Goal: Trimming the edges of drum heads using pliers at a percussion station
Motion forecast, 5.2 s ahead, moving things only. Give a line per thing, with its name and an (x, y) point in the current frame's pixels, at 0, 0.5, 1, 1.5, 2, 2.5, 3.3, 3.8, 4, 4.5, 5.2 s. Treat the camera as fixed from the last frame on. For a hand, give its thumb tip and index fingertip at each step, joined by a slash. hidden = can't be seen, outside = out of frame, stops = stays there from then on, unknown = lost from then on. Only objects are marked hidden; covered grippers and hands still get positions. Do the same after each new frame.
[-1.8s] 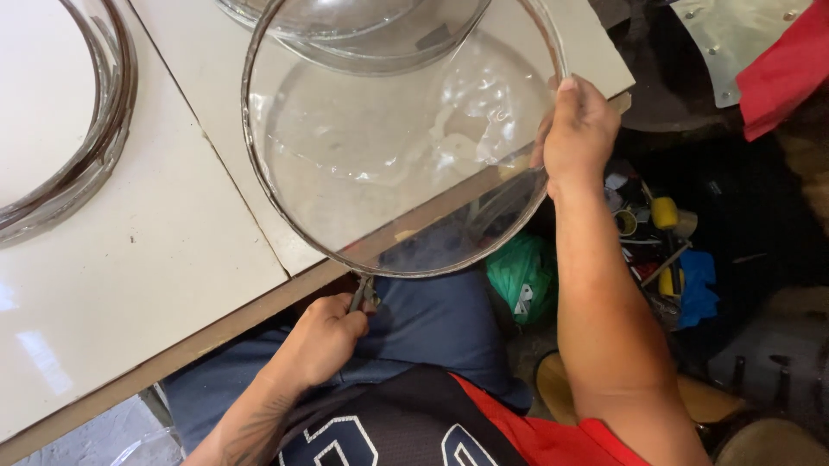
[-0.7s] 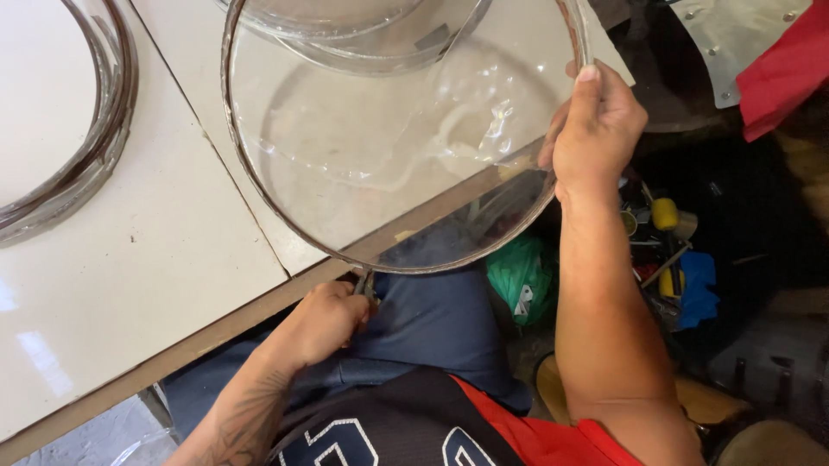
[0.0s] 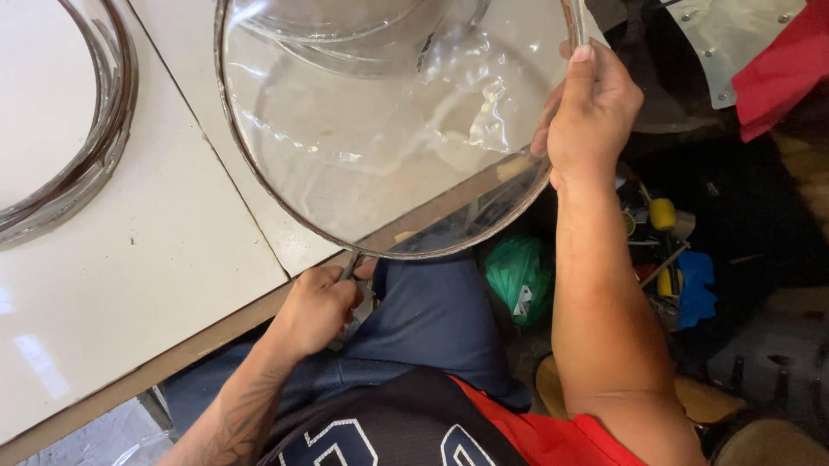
clear drum head with metal rim: (400, 70) (399, 87) (406, 83) (401, 68) (392, 53) (394, 82) (404, 74) (403, 47) (405, 48) (399, 25) (425, 74)
dark metal pliers: (347, 274) (350, 281) (361, 279) (360, 272) (357, 267) (356, 275) (367, 277) (359, 260) (358, 261) (360, 255) (378, 287)
left hand: (350, 293)/(365, 295) (355, 297)/(342, 314) (366, 298)/(350, 314) (365, 293)/(364, 305) (361, 288)/(356, 302) (371, 273)/(354, 307) (375, 295)/(358, 309) (368, 283)/(364, 297) (366, 285)/(358, 294) (364, 280)/(362, 300) (384, 305)/(359, 319)
right hand: (588, 51)/(553, 56) (572, 63)/(542, 70) (581, 65)/(549, 73) (585, 53)/(550, 58) (591, 48)/(552, 50) (563, 56)/(534, 64) (588, 67)/(557, 75) (605, 64)/(565, 64) (604, 64)/(564, 62) (614, 70)/(570, 62) (618, 97)/(581, 94)

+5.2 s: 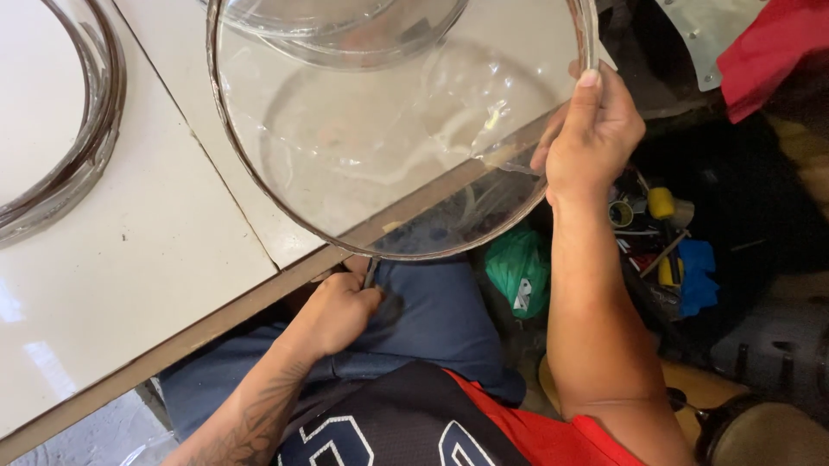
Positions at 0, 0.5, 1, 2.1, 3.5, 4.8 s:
clear drum head with metal rim: (403, 62) (407, 61) (389, 37) (410, 71) (411, 85) (394, 53)
left hand: (375, 296)/(350, 310) (376, 298)/(359, 317) (377, 297)/(364, 313) (374, 296)/(353, 319) (361, 307)/(365, 315) (362, 292)/(355, 305)
right hand: (593, 75)/(559, 76) (605, 84)/(563, 82) (611, 92)/(571, 82) (603, 79)/(568, 75) (591, 82)/(559, 86) (593, 91)/(555, 90)

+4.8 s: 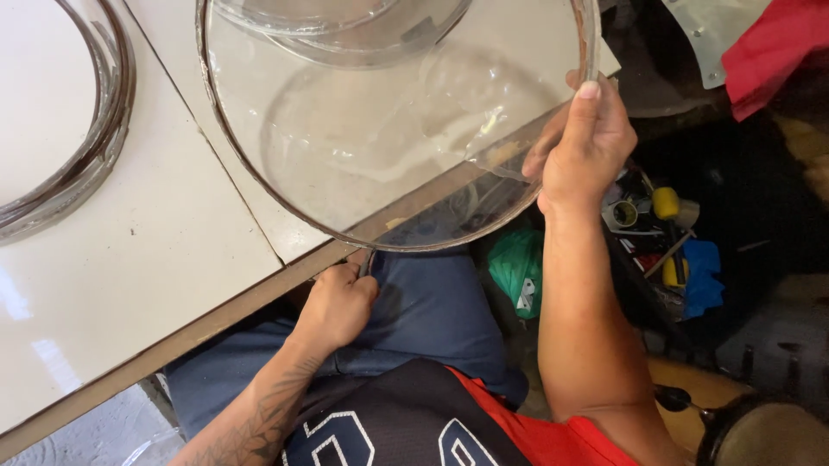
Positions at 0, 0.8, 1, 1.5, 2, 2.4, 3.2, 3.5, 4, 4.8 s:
clear drum head with metal rim: (398, 49) (415, 81) (413, 81) (410, 63) (402, 54) (416, 81) (417, 83) (420, 79) (418, 70) (419, 72)
left hand: (365, 287)/(357, 300) (373, 295)/(362, 312) (379, 287)/(360, 309) (376, 289)/(359, 296) (373, 289)/(382, 284) (377, 289)/(371, 300) (363, 284)/(363, 300) (365, 296)/(359, 311) (381, 283)/(377, 298) (378, 285)/(377, 302)
right hand: (594, 85)/(557, 85) (582, 88)/(550, 93) (584, 91)/(552, 93) (596, 95)/(565, 86) (601, 100)/(564, 95) (589, 101)/(566, 91) (587, 107)/(565, 97) (587, 108)/(565, 100) (595, 110)/(569, 100) (595, 120)/(571, 108)

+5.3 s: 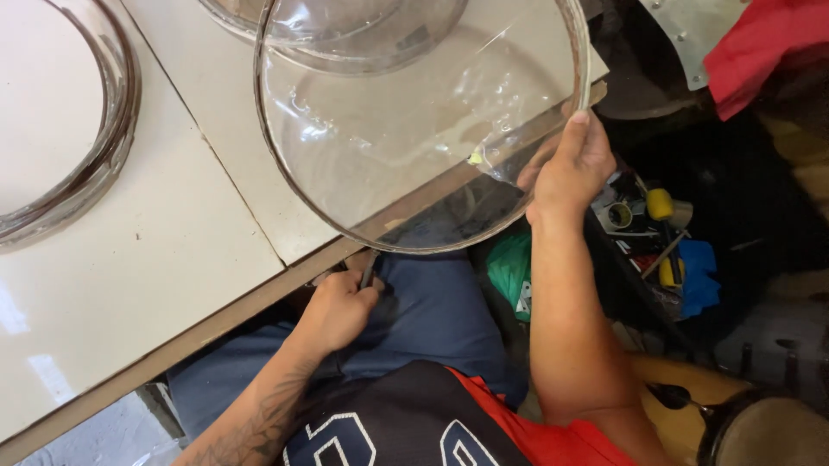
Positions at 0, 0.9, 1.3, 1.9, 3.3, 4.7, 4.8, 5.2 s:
clear drum head with metal rim: (421, 84) (419, 79) (419, 97) (364, 84) (358, 68) stops
dark metal pliers: (365, 274) (362, 274) (321, 260) (269, 219) stops
left hand: (371, 290)/(370, 305) (366, 288)/(362, 304) (329, 277)/(331, 279) (282, 242)/(262, 231) (281, 238)/(245, 212) stops
right hand: (583, 120)/(566, 106) (583, 118)/(564, 104) (561, 123)/(542, 117) (501, 102)/(485, 100) (495, 89)/(473, 84) stops

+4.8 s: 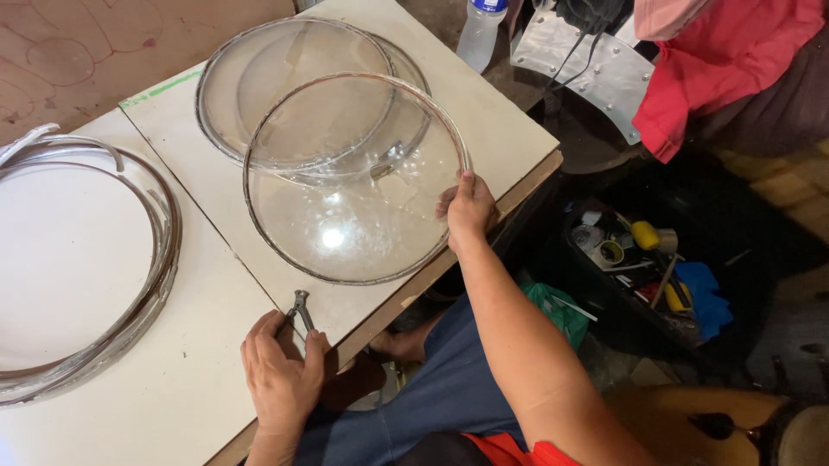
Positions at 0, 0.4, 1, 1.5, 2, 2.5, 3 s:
dark metal pliers: (299, 315) (298, 314) (298, 314) (290, 317) (321, 274) stops
left hand: (312, 333)/(282, 320) (312, 333)/(282, 319) (314, 330)/(284, 312) (301, 331)/(276, 308) (324, 292)/(296, 267) (189, 322)/(164, 305) (263, 339)/(257, 328)

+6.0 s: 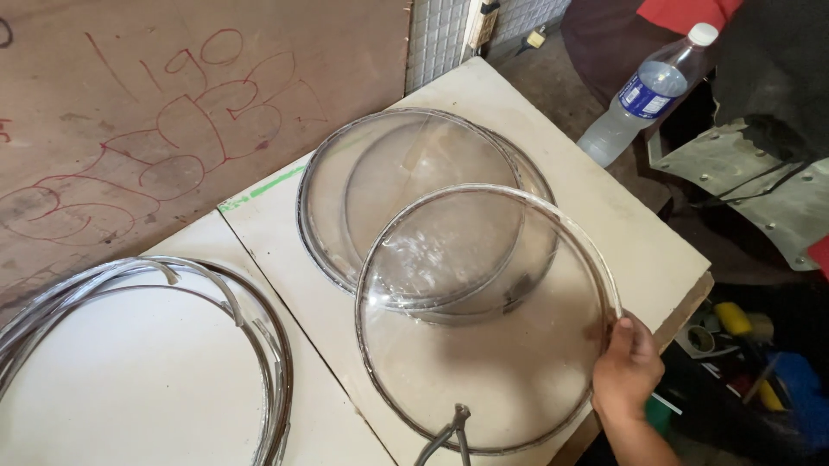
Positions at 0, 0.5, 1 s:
right hand: (630, 322)/(610, 316) (477, 331)/(481, 292) (431, 356)/(430, 300)

